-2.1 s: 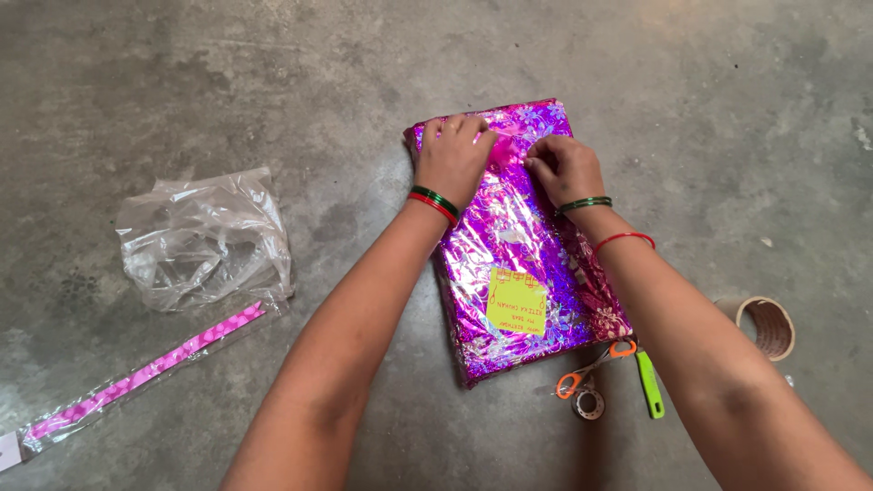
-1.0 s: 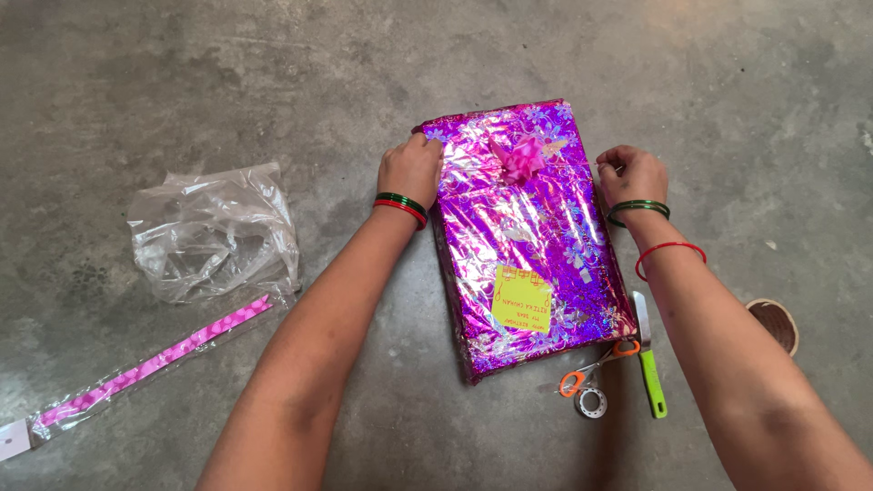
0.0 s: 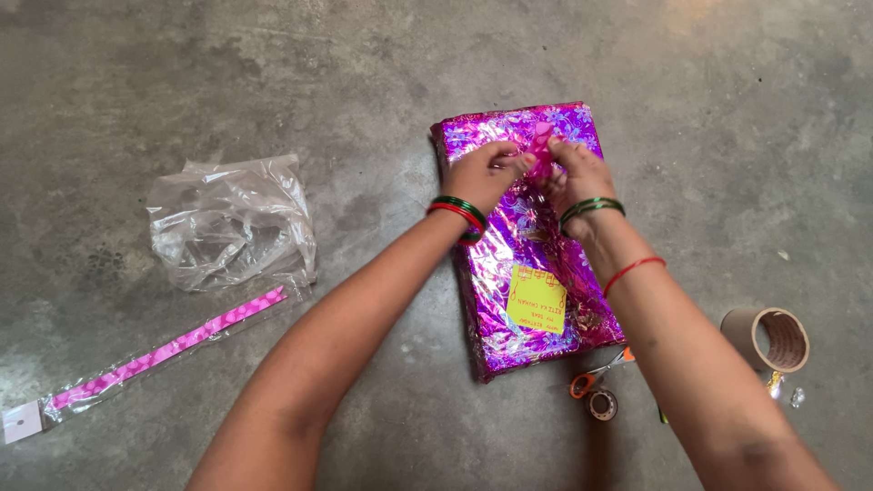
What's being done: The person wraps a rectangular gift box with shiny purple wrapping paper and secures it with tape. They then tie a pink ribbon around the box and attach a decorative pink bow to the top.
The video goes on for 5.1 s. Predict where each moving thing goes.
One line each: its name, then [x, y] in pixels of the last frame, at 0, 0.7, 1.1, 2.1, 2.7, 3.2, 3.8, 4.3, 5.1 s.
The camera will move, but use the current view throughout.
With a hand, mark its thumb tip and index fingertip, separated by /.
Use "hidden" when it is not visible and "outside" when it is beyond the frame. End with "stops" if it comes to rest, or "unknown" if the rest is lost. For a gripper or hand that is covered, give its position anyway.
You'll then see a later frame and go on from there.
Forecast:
pink ribbon bow: [537, 154] [531, 160] [515, 162] [524, 156] [529, 143] [533, 128] [531, 118] [516, 116] [525, 119]
left hand: [535, 161]/[521, 151] [520, 158]/[522, 161] [507, 152]/[501, 162] [518, 147]/[512, 132] [511, 159]/[503, 160] [506, 149]/[518, 134] [522, 151]/[528, 143] [517, 142]/[519, 144] [521, 145]/[530, 136]
right hand: [556, 143]/[554, 146] [554, 149]/[534, 151] [579, 190]/[576, 192] [531, 156]/[530, 140] [549, 144]/[549, 146] [553, 133]/[549, 136] [562, 129]/[544, 130] [554, 166]/[545, 155] [570, 150]/[564, 154]

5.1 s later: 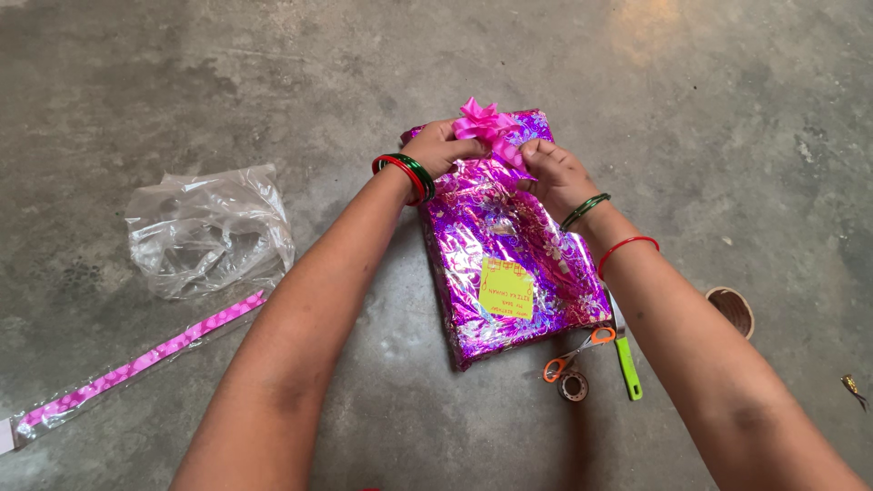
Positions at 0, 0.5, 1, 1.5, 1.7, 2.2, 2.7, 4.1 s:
pink ribbon bow: [486, 125] [491, 124] [494, 136] [493, 137] [489, 136] [488, 132] [484, 126] [502, 177]
left hand: [484, 149]/[492, 141] [489, 149]/[493, 145] [491, 157]/[492, 151] [491, 155]/[493, 145] [487, 155]/[491, 144] [489, 151]/[491, 140] [483, 145]/[491, 153] [424, 164]/[419, 166]
right hand: [528, 151]/[523, 155] [514, 173]/[510, 158] [507, 162]/[506, 162] [495, 175]/[499, 156] [498, 161]/[498, 167] [506, 174]/[501, 174] [502, 174]/[504, 180] [573, 170]/[574, 174]

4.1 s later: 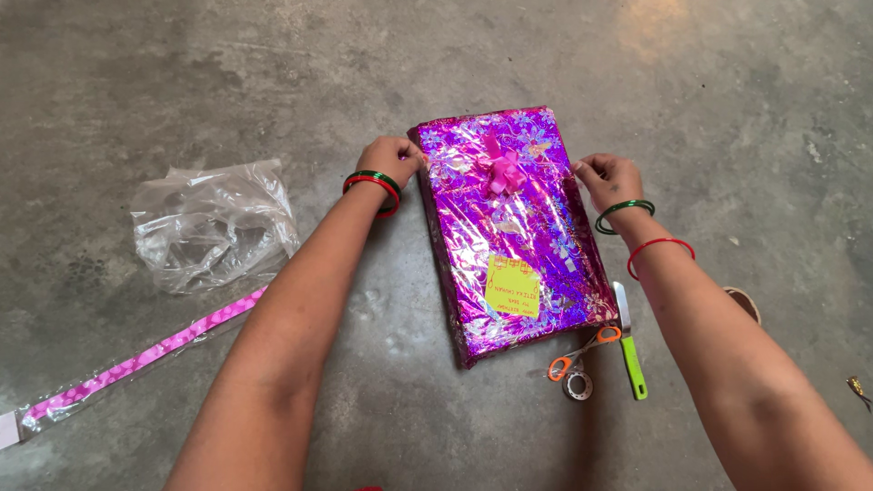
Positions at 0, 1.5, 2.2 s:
pink ribbon bow: [503, 173] [511, 136] [495, 162]
left hand: [425, 159]/[420, 162] [423, 133]/[420, 136] [373, 206]/[369, 203]
right hand: [575, 166]/[575, 170] [512, 137]/[517, 124] [508, 177]/[510, 166]

